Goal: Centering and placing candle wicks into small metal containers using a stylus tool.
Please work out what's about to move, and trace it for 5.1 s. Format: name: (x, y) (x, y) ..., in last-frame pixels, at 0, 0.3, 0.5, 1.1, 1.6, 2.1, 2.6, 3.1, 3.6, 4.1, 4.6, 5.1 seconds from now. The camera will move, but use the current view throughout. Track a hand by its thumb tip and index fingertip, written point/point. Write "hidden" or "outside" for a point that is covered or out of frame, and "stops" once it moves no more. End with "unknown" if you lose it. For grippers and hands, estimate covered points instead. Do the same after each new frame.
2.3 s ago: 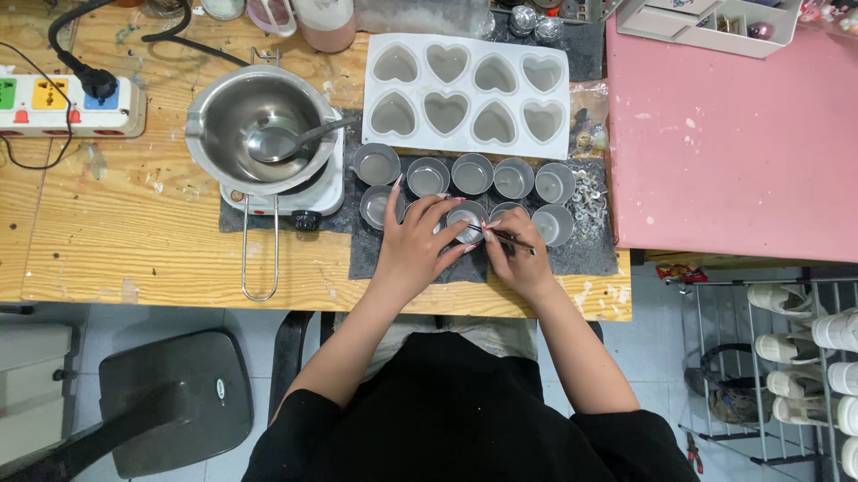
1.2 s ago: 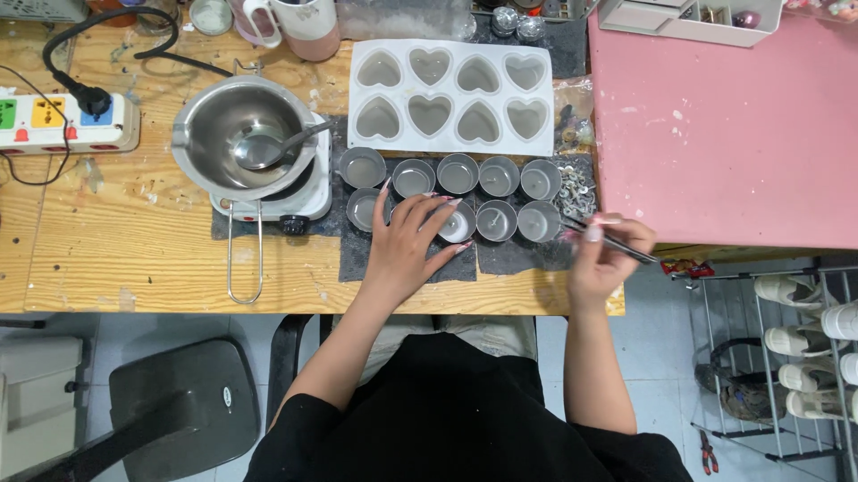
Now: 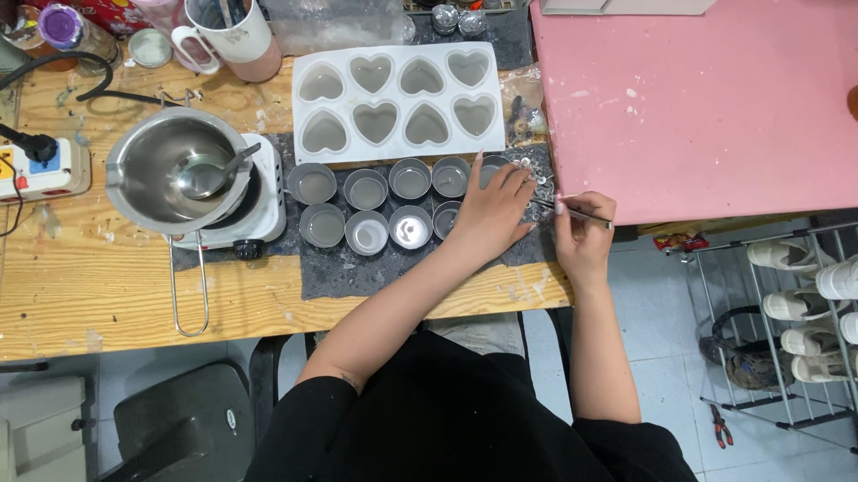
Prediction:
metal tweezers: (574, 213) (577, 211) (593, 213) (601, 227) (581, 248) (564, 263) (553, 266) (520, 259) (505, 253) (498, 245) stops
short candle wick with metal tab: hidden hidden (552, 203) (550, 216) (508, 236) (490, 253) (477, 257) (452, 252) (438, 249) stops
left hand: (528, 228)/(530, 180) (527, 227)/(529, 180) (527, 227)/(529, 182) (541, 228)/(540, 219) (508, 248)/(516, 234) (491, 267)/(502, 251) (479, 273)/(489, 254) (450, 265)/(458, 249) (437, 262)/(442, 242) (430, 257)/(434, 243) stops
right hand: (559, 207)/(577, 199) (564, 206)/(577, 199) (575, 202)/(597, 198) (603, 216)/(616, 215) (575, 239)/(604, 235) (556, 259)/(588, 251) (538, 258)/(571, 252) (507, 254)/(527, 245) (491, 248)/(503, 240) (481, 243)/(499, 231) (478, 250)/(487, 238) (480, 248)/(489, 236)

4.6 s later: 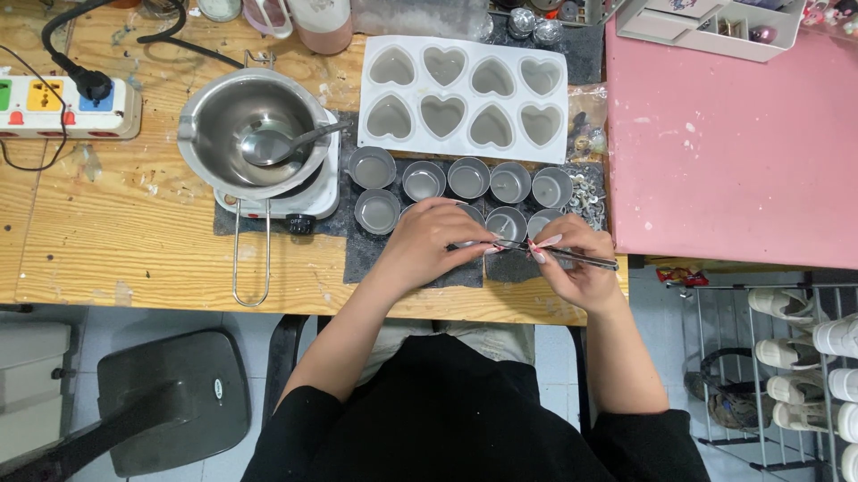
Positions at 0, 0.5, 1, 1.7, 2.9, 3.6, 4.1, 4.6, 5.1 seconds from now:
metal tweezers: (556, 253) (558, 251) (559, 252) (567, 251) (559, 253) (555, 254) (555, 254) (578, 239) (511, 176)
short candle wick with metal tab: (500, 242) (501, 243) (502, 244) (504, 247) (501, 246) (497, 247) (496, 247) (529, 232) (470, 178)
left hand: (487, 254)/(489, 241) (487, 255)/(489, 242) (487, 256)/(491, 243) (488, 257)/(492, 245) (488, 255)/(494, 242) (487, 256)/(495, 243) (486, 255)/(494, 241) (480, 245)/(491, 212) (461, 201)/(458, 150)
right hand: (535, 253)/(552, 242) (538, 252)/(554, 241) (539, 252)/(559, 239) (546, 249)/(570, 237) (538, 255)/(557, 242) (537, 254)/(557, 243) (537, 253)/(557, 242) (545, 235)/(562, 226) (495, 179)/(500, 170)

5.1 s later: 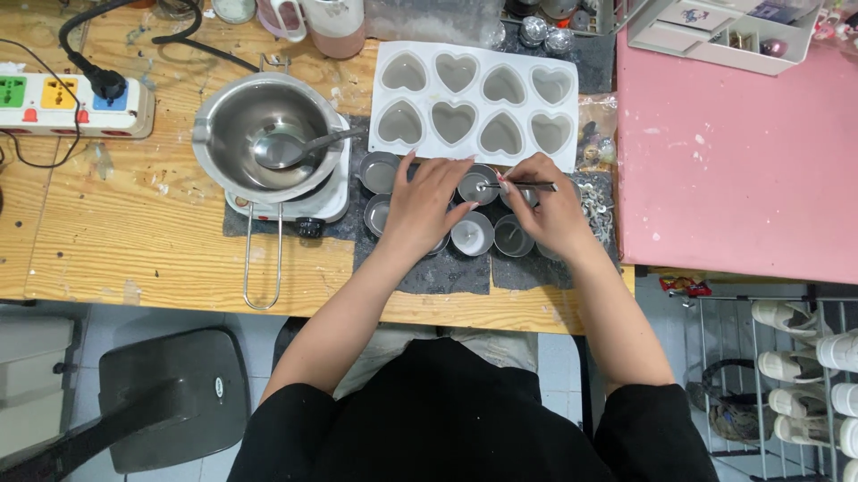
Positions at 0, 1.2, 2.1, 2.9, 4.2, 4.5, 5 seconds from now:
metal tweezers: (521, 185) (504, 181) (504, 181) (509, 179) (637, 245) (662, 260) (644, 273)
short candle wick with metal tab: hidden hidden hidden hidden (596, 224) (614, 235) (582, 256)
left hand: (471, 209)/(470, 158) (460, 194)/(468, 160) (454, 196)/(467, 162) (456, 197)/(469, 162) (586, 266)/(588, 241) (595, 256)/(605, 212) (578, 266)/(583, 255)
right hand: (506, 187)/(511, 179) (492, 185)/(495, 172) (491, 184)/(495, 173) (494, 185)/(502, 169) (625, 236)/(639, 238) (651, 246)/(676, 249) (647, 265)/(664, 264)

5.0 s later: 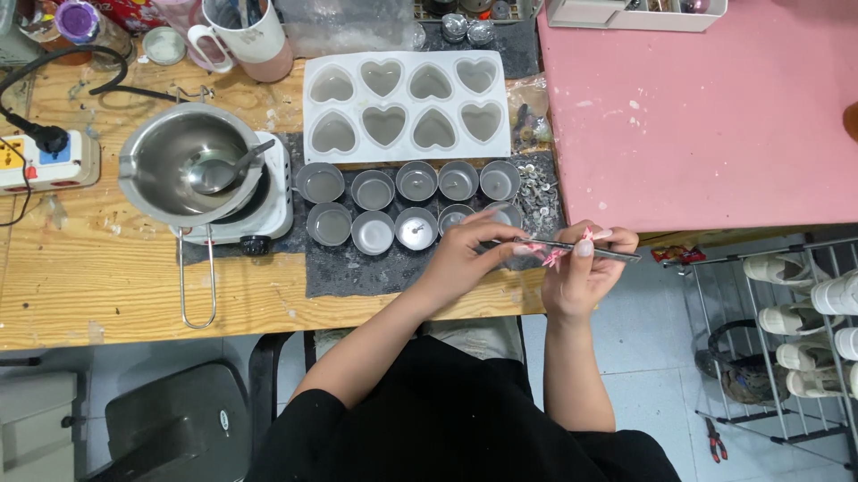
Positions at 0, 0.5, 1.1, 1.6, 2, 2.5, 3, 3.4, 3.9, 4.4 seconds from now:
metal tweezers: (581, 248) (563, 279) (558, 320) (557, 317) (555, 309) (550, 315) (541, 317) (525, 305) (510, 288) (509, 273)
short candle wick with metal tab: (521, 240) (490, 275) (455, 290) (454, 291) (458, 295) (451, 287) (450, 281) (446, 272) (436, 266) (437, 266)
left hand: (519, 250)/(523, 239) (486, 286)/(495, 275) (453, 305)/(457, 288) (450, 306)/(457, 289) (454, 308)/(463, 293) (454, 303)/(462, 288) (447, 290)/(455, 278) (426, 266)/(445, 268) (423, 280)/(431, 260) (421, 280)/(427, 263)
right hand: (581, 239)/(600, 236) (561, 276)/(591, 262) (550, 327)/(595, 312) (548, 322)/(591, 307) (546, 314)/(591, 296) (548, 317)/(591, 308) (530, 311)/(574, 314) (498, 299)/(540, 295) (489, 277)/(521, 277) (494, 271)/(533, 257)

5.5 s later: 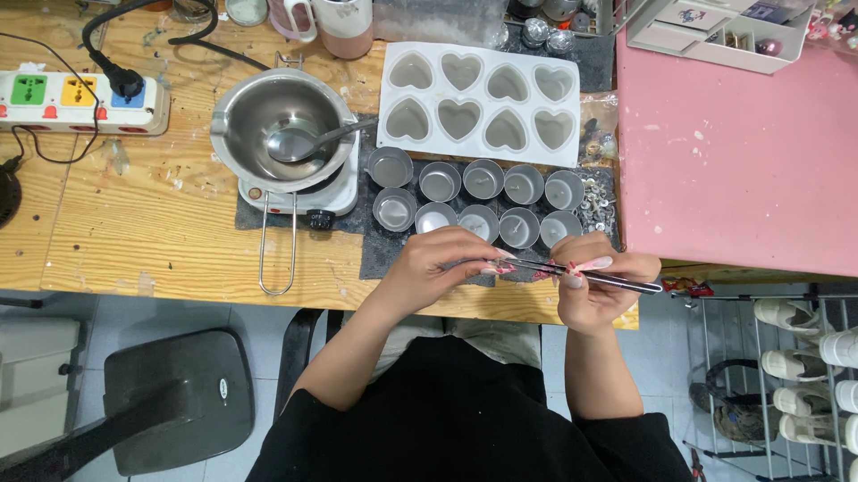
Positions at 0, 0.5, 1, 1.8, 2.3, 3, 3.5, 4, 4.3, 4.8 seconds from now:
metal tweezers: (583, 274) (578, 273) (551, 258) (474, 236) (472, 237) (472, 237) (472, 237) (548, 252) (665, 258) (642, 227)
short candle wick with metal tab: (505, 261) (496, 261) (470, 244) (434, 223) (436, 225) (437, 225) (436, 225) (439, 223) stops
left hand: (488, 270)/(498, 253) (482, 270)/(492, 252) (465, 262)/(469, 220) (441, 250)/(428, 204) (438, 251)/(435, 218) (440, 250)/(434, 218) (439, 251)/(436, 221) (446, 253)/(444, 213) (500, 252)/(503, 214) (579, 243)/(585, 197)
right hand: (566, 269)/(608, 262) (561, 268)/(604, 260) (536, 254)/(575, 251) (463, 235)/(474, 226) (460, 235)/(470, 226) (461, 236)/(471, 226) (460, 236)/(471, 226) (524, 240)/(548, 235) (664, 245)/(674, 256) (628, 221)/(646, 215)

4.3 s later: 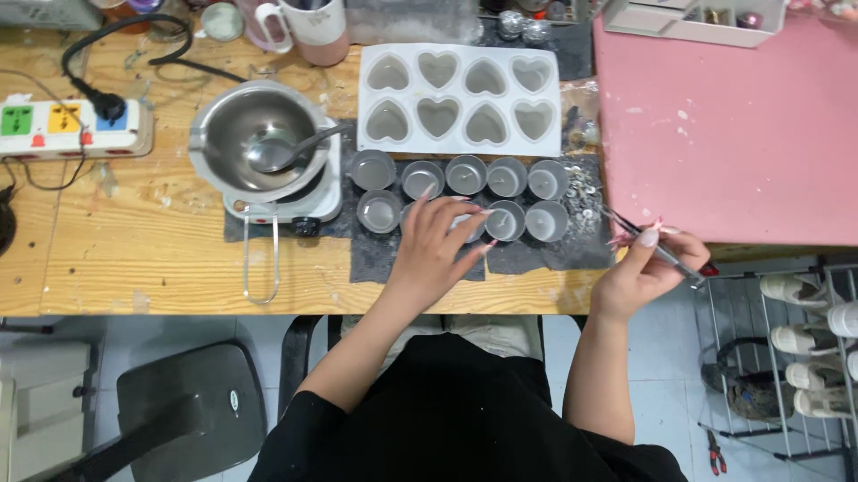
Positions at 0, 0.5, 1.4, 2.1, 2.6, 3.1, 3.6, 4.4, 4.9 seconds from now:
metal tweezers: (653, 245) (631, 214) (643, 242) (602, 241) (573, 240) (649, 247) (643, 254) (614, 253) (559, 239)
short candle wick with metal tab: hidden (594, 205) (586, 234) (571, 240) (577, 226) (567, 218) (577, 234) (546, 233) (492, 224)
left hand: (485, 250)/(485, 212) (568, 235)/(570, 189) (586, 222)/(598, 215) (578, 228)/(574, 244) (577, 226)/(572, 225) (558, 219)/(563, 217) (571, 228)/(567, 235) (533, 244)/(538, 229) (481, 233)/(488, 216)
right hand: (651, 231)/(663, 242) (616, 210)/(634, 202) (640, 231)/(659, 227) (616, 231)/(615, 223) (593, 227)/(581, 218) (660, 241)/(651, 237) (641, 244)/(666, 244) (611, 241)/(640, 242) (547, 227)/(580, 222)

